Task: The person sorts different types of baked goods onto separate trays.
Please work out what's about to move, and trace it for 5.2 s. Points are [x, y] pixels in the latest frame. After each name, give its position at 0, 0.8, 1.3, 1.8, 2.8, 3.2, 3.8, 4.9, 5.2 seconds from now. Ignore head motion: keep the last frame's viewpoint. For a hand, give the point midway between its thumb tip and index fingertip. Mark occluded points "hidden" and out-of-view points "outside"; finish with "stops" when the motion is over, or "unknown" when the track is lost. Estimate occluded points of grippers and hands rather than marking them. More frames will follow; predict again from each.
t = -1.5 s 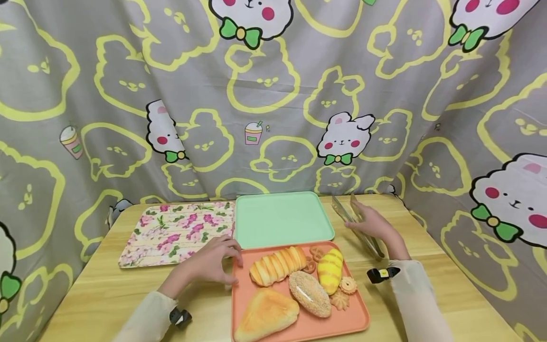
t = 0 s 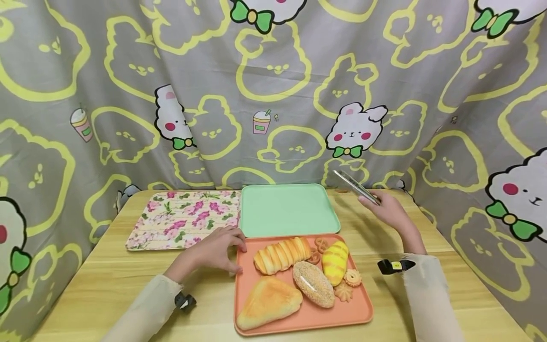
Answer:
metal tongs: [359, 188] [329, 216] [309, 240] [307, 238] [303, 236] [305, 223] [269, 182] [229, 192] [230, 194]
long orange-striped bread roll: [282, 256] [282, 256] [282, 256] [282, 256] [277, 249] [277, 232] [247, 184] [214, 197] [215, 200]
right hand: [364, 196] [334, 217] [314, 239] [312, 235] [309, 235] [312, 222] [280, 181] [237, 190] [237, 193]

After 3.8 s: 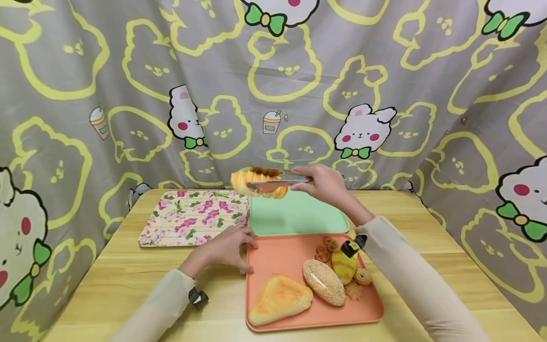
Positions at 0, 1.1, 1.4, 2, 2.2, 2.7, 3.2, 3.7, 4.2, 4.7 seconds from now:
metal tongs: [285, 179] [243, 190] [243, 192] [244, 186] [246, 181] [286, 172] [304, 222] [298, 259] [297, 263] [296, 258]
long orange-striped bread roll: [259, 182] [225, 195] stops
right hand: [291, 180] [247, 189] [247, 192] [247, 186] [250, 182] [294, 175] [314, 222] [310, 255] [310, 261] [309, 254]

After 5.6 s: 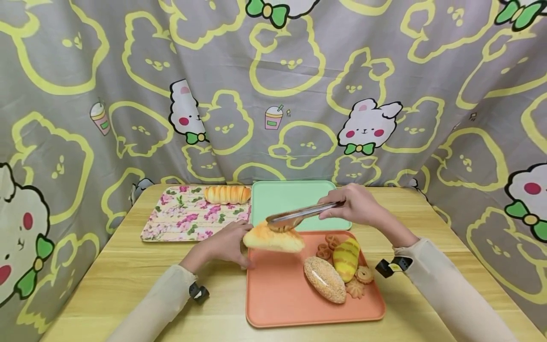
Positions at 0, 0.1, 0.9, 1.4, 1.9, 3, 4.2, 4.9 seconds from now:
metal tongs: [303, 213] [304, 201] [247, 172] [208, 175] [198, 187] [229, 170] [345, 216] [328, 239]
triangular golden bread: [273, 237] [271, 223] [222, 191] [188, 194] [181, 205] [187, 207] stops
right hand: [320, 214] [320, 203] [262, 171] [220, 173] [208, 183] [240, 168] [359, 212] [342, 229]

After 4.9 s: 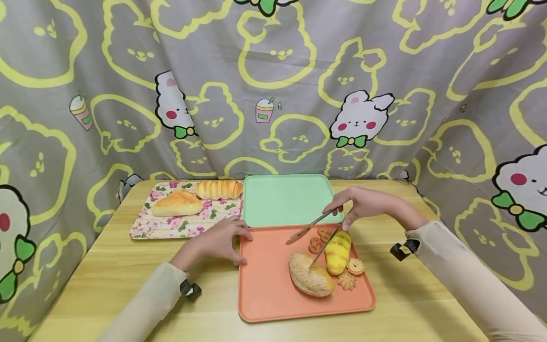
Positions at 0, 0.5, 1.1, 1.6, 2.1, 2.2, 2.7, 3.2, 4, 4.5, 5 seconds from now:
metal tongs: [320, 234] [318, 235] [326, 224] [324, 220] [330, 237] [328, 239] [321, 233] [317, 213] [273, 172] [237, 182] [228, 188]
oval sesame bread: [311, 276] [310, 279] [316, 275] [313, 270] [314, 271] [313, 272] [304, 263] [295, 237] [244, 187] [219, 197] [219, 206]
right hand: [334, 223] [327, 225] [333, 213] [338, 220] [350, 235] [346, 237] [337, 232] [334, 213] [287, 176] [251, 183] [238, 187]

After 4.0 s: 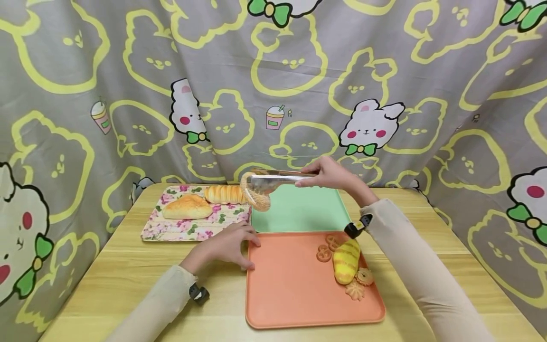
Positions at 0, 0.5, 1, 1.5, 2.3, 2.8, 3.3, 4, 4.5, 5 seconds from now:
metal tongs: [283, 178] [247, 186] [238, 192] [238, 191] [249, 206] [253, 197] [249, 194] [254, 193] [272, 189] [341, 205]
oval sesame bread: [255, 192] [230, 200] [229, 209] [227, 207] [225, 214] [232, 209] [226, 206] stops
right hand: [297, 182] [261, 188] [248, 191] [249, 189] [263, 206] [265, 197] [261, 196] [265, 192] [287, 188] [355, 203]

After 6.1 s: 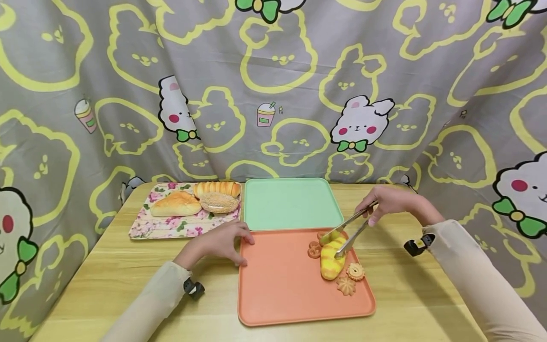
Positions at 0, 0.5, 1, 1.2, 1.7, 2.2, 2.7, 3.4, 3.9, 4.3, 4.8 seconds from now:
metal tongs: [350, 229] [331, 237] [328, 236] [323, 230] [313, 208] [275, 184] [228, 189] [209, 206] [210, 209] [215, 202] [249, 185]
yellow croissant: [332, 257] [313, 257] [309, 257] [303, 247] [284, 220] [245, 192] [197, 200] [187, 222] [191, 225] stops
right hand: [363, 222] [346, 229] [343, 227] [341, 224] [329, 208] [289, 185] [241, 189] [221, 205] [222, 205] [226, 199] [261, 185]

